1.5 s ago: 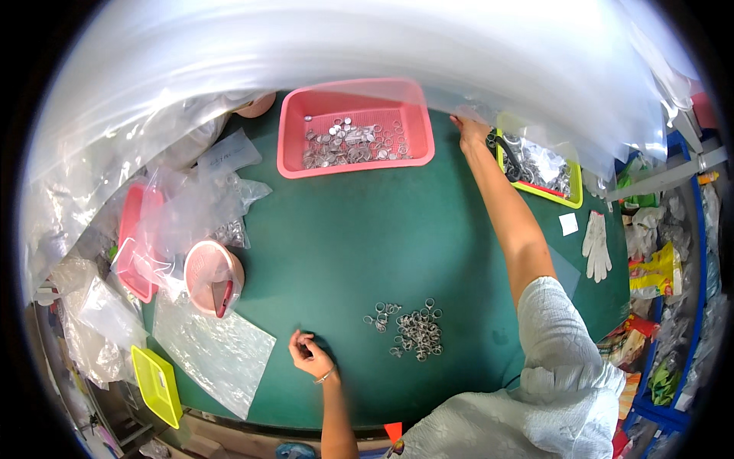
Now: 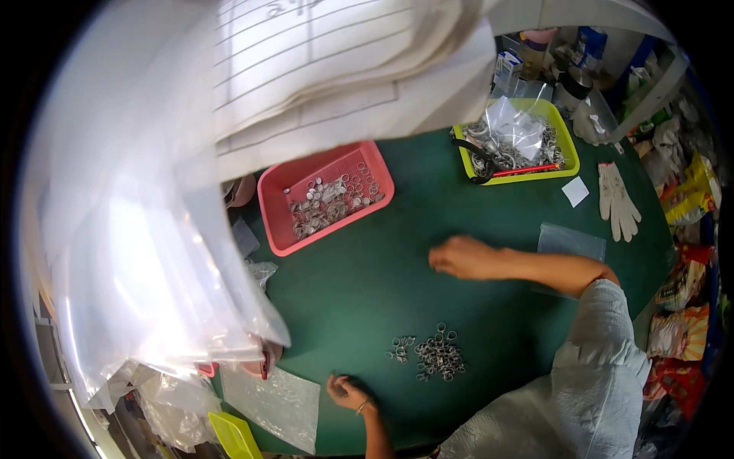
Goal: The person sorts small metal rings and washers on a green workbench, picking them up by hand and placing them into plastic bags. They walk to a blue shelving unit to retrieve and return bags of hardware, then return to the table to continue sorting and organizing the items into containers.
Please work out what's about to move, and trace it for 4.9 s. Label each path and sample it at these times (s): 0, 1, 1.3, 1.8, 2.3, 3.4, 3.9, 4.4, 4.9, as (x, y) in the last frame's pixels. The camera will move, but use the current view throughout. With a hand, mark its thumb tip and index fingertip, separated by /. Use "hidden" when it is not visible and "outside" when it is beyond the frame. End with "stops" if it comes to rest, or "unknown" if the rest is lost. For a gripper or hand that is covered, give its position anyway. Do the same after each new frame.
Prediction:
small silver ring: hidden hidden hidden hidden hidden hidden hidden (442, 324) (517, 293)
silver metal ring clasp: hidden hidden hidden hidden hidden (448, 175) (443, 322) hidden hidden
left hand: (342, 382)/(334, 375) (342, 382)/(336, 377) (342, 380)/(337, 375) (342, 376)/(336, 372) (341, 381)/(336, 377) (341, 376)/(340, 370) (343, 377)/(341, 371) (342, 376)/(341, 370) (533, 371)/(541, 357)
right hand: (440, 269)/(438, 265) (441, 90)/(440, 89) (439, 88)/(437, 87) (439, 90)/(437, 86) (425, 93)/(425, 92) (446, 174)/(434, 170) (449, 323)/(446, 320) (449, 325)/(447, 321) (518, 297)/(519, 297)

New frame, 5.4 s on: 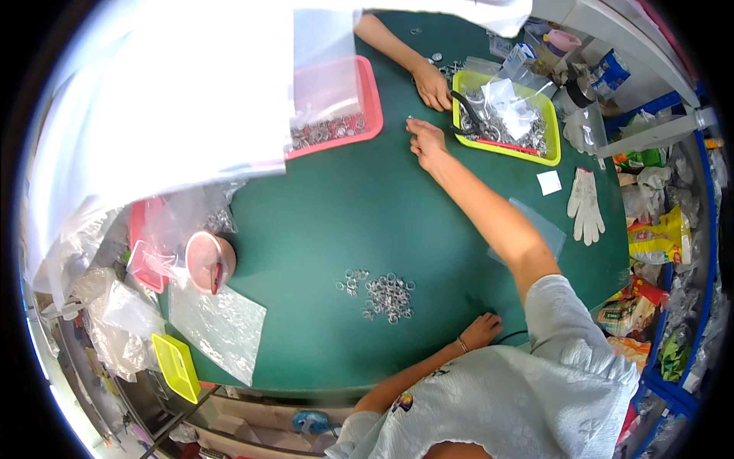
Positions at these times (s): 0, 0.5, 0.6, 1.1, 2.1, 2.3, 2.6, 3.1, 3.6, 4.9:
small silver ring: (409, 119) (407, 98) (406, 98) (396, 124) (404, 240) stops
silver metal ring clasp: hidden hidden hidden hidden hidden (476, 266) (543, 316) (616, 408) (639, 415) (651, 370)
silver metal ring: hidden hidden hidden hidden (466, 286) (457, 286) (511, 328) (598, 421) (647, 423) hidden
left hand: (493, 333)/(497, 327) (491, 332)/(498, 319) (490, 331)/(498, 319) (492, 333)/(498, 323) (460, 286)/(455, 277) (448, 278)/(448, 266) (511, 321)/(516, 297) (591, 408)/(607, 380) (634, 429)/(660, 400) (657, 363)/(659, 360)
right hand: (408, 120)/(406, 122) (407, 101)/(410, 101) (406, 102)/(409, 102) (395, 133)/(396, 132) (462, 241)/(454, 239) (477, 271)/(469, 254) (541, 329)/(548, 297) (619, 417)/(624, 391) (631, 419)/(640, 417) (656, 368)/(655, 362)

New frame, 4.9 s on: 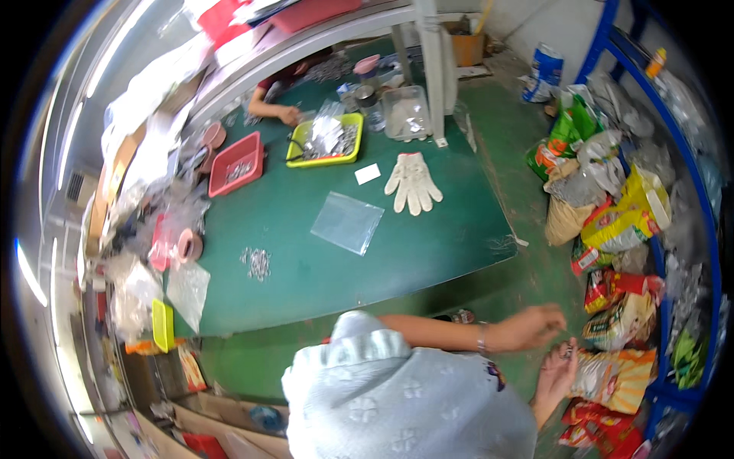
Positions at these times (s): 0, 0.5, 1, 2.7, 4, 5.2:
yellow-green basket of metal hardware: (326, 140) (326, 140) (331, 141) (322, 160) (329, 154) (331, 155)
clear plastic bag: (327, 124) (327, 124) (327, 124) (327, 124) (300, 165) (305, 163)
bunch of white paper labels: (326, 132) (326, 132) (326, 132) (326, 132) (326, 132) (335, 149)
silver metal ring clasp: (565, 352) (419, 200) (341, 105) hidden hidden hidden
left hand: (552, 332)/(555, 327) (349, 209)/(346, 204) (326, 161)/(329, 166) (328, 188)/(333, 191) (325, 184)/(329, 185) (323, 180)/(329, 182)
right hand: (575, 348)/(570, 339) (424, 188)/(412, 188) (343, 95)/(337, 99) (362, 92)/(358, 90) (310, 177)/(311, 176) (341, 166)/(347, 161)

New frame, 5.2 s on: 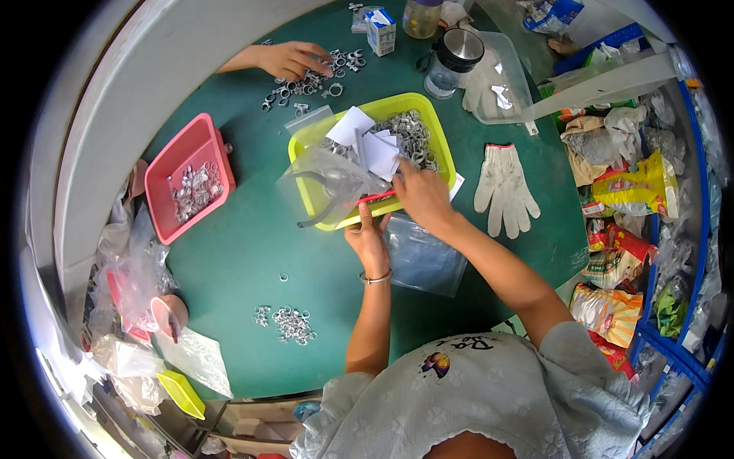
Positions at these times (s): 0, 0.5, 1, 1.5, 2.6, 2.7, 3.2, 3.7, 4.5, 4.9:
clear plastic bag: (327, 186) (328, 178) (317, 195) (308, 215) (313, 212) (313, 212) (312, 210) stops
bunch of white paper labels: (372, 146) (367, 142) (345, 159) (344, 167) (364, 159) stops
left hand: (361, 205)/(367, 201) (361, 205)/(366, 201) (361, 208)/(366, 206) (358, 227)/(332, 228) (360, 214)/(309, 221) (361, 214)/(311, 219) (365, 210)/(321, 207) (366, 208)/(321, 204) stops
right hand: (394, 180)/(398, 165) (388, 175)/(400, 157) (360, 185)/(363, 169) (354, 210)/(363, 189) (424, 150)/(425, 152) (427, 154)/(431, 156) (416, 153)/(418, 151) (431, 163)/(430, 156) (444, 158)/(449, 165) (444, 156)/(446, 160)

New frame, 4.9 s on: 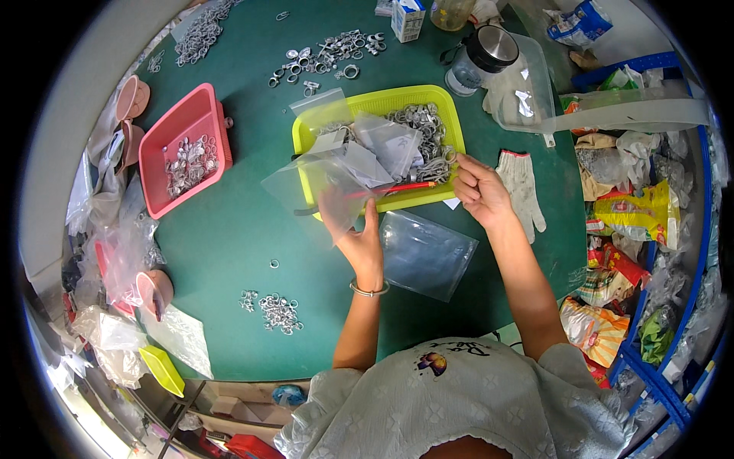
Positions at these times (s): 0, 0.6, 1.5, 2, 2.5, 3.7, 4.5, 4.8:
clear plastic bag: (313, 194) (314, 193) (407, 112) (468, 99) (485, 104) (488, 112) stops
bunch of white paper labels: (375, 151) (375, 151) (375, 151) (374, 146) (385, 134) (312, 149) (310, 153) (311, 155)
left hand: (373, 202)/(324, 189) (373, 201)/(326, 189) (423, 164)/(422, 141) (408, 180)/(387, 156) (407, 159)/(391, 125) (317, 178)/(301, 161) (317, 180)/(301, 167) (319, 183)/(304, 170)
right hand: (459, 157)/(461, 162) (457, 167)/(451, 163) (425, 144)/(440, 133) (481, 121)/(473, 124) (504, 127)/(494, 125) (503, 128)/(509, 123) (367, 159)/(366, 154) (382, 161)/(386, 158)

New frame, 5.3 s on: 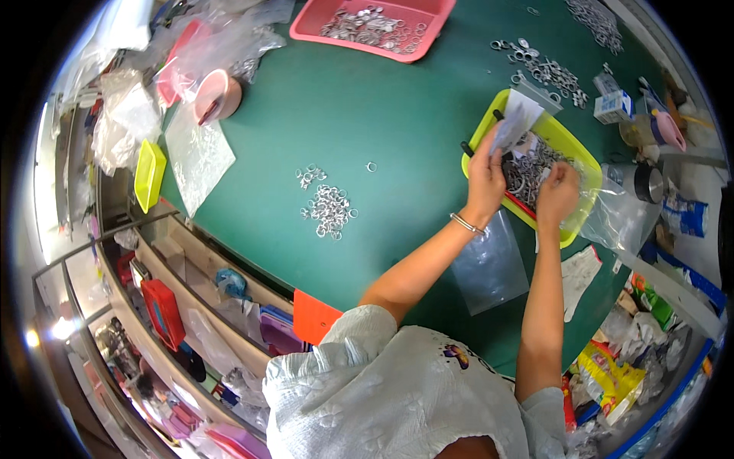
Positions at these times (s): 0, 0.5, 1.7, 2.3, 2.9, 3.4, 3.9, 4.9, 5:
black-handled pliers: (484, 135) (484, 135) (484, 135) (484, 135) (484, 135) (484, 135) (484, 135) (499, 114) (493, 113)
bunch of white paper labels: (515, 124) (539, 162) (530, 164) (530, 164) (530, 164) (525, 160) (556, 166) stops
small silver ring: (370, 166) (370, 166) (370, 166) (404, 217) (418, 233) hidden hidden hidden hidden
small silver ring fitting: (526, 185) (522, 201) (444, 242) (422, 222) (425, 235) hidden hidden hidden hidden
left hand: (500, 151)/(497, 125) (529, 183)/(539, 158) (376, 175)/(362, 171) (402, 218)/(401, 210) (413, 237)/(424, 225) (339, 208)/(342, 200) (349, 206)/(349, 188) (478, 124)/(476, 116) (471, 127)/(469, 118)
right hand: (553, 168)/(556, 169) (530, 202)/(521, 198) (453, 241)/(447, 242) (431, 224)/(421, 225) (428, 228)/(421, 228) (528, 160)/(552, 168) (563, 169)/(569, 176) (517, 165)/(524, 170) (517, 164)/(525, 168)

